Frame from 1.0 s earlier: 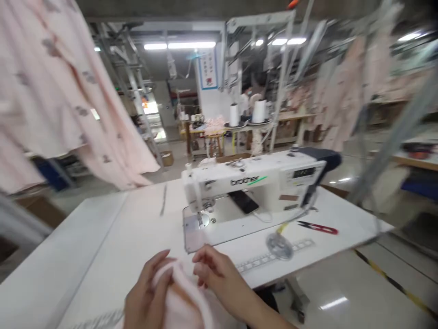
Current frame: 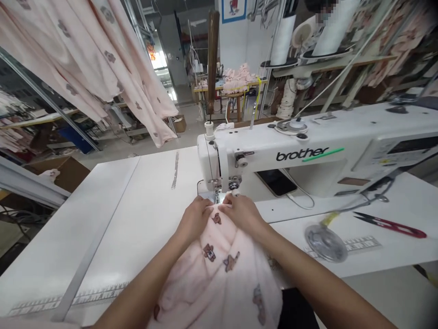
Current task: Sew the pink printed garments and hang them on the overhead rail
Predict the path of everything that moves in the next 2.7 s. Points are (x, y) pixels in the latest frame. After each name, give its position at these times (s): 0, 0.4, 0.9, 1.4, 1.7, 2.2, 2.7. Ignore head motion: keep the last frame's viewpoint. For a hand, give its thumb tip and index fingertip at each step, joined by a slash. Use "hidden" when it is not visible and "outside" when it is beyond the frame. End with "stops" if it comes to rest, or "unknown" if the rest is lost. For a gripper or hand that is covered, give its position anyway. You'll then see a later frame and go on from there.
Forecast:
pink bear-print fleece garment: (218, 274) (223, 274) (224, 271) (220, 282) (221, 283) (218, 282) (220, 268)
left hand: (209, 207)/(214, 208) (212, 200)/(215, 200) (210, 198)/(214, 199) (211, 196)/(214, 197) (210, 195)/(213, 195) (210, 193)/(213, 191) (209, 194)/(210, 193)
right hand: (223, 206)/(226, 210) (227, 199)/(227, 200) (229, 198)/(228, 199) (229, 197)/(228, 196) (227, 194)/(228, 196) stops

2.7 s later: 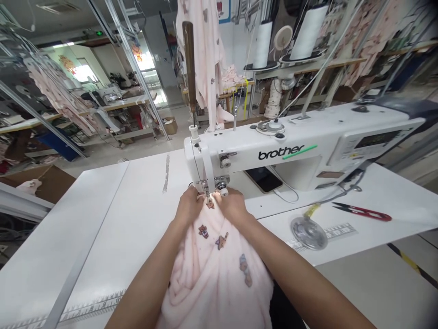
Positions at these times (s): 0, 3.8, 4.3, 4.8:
pink bear-print fleece garment: (216, 267) outside stops

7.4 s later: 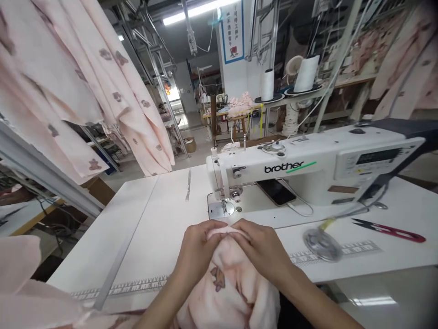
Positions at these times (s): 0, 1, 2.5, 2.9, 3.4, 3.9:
pink bear-print fleece garment: (229, 285) (229, 269) (227, 270) (228, 271) (229, 267) (228, 260)
left hand: (223, 230)/(229, 227) (222, 209)/(224, 211) (219, 205)/(223, 206) (219, 204)/(221, 204) (220, 203)/(221, 201) (219, 203)/(221, 200)
right hand: (234, 230)/(231, 235) (233, 208)/(234, 209) (235, 203)/(235, 207) (234, 201)/(235, 205) (232, 201)/(234, 205) (237, 196)/(236, 201)

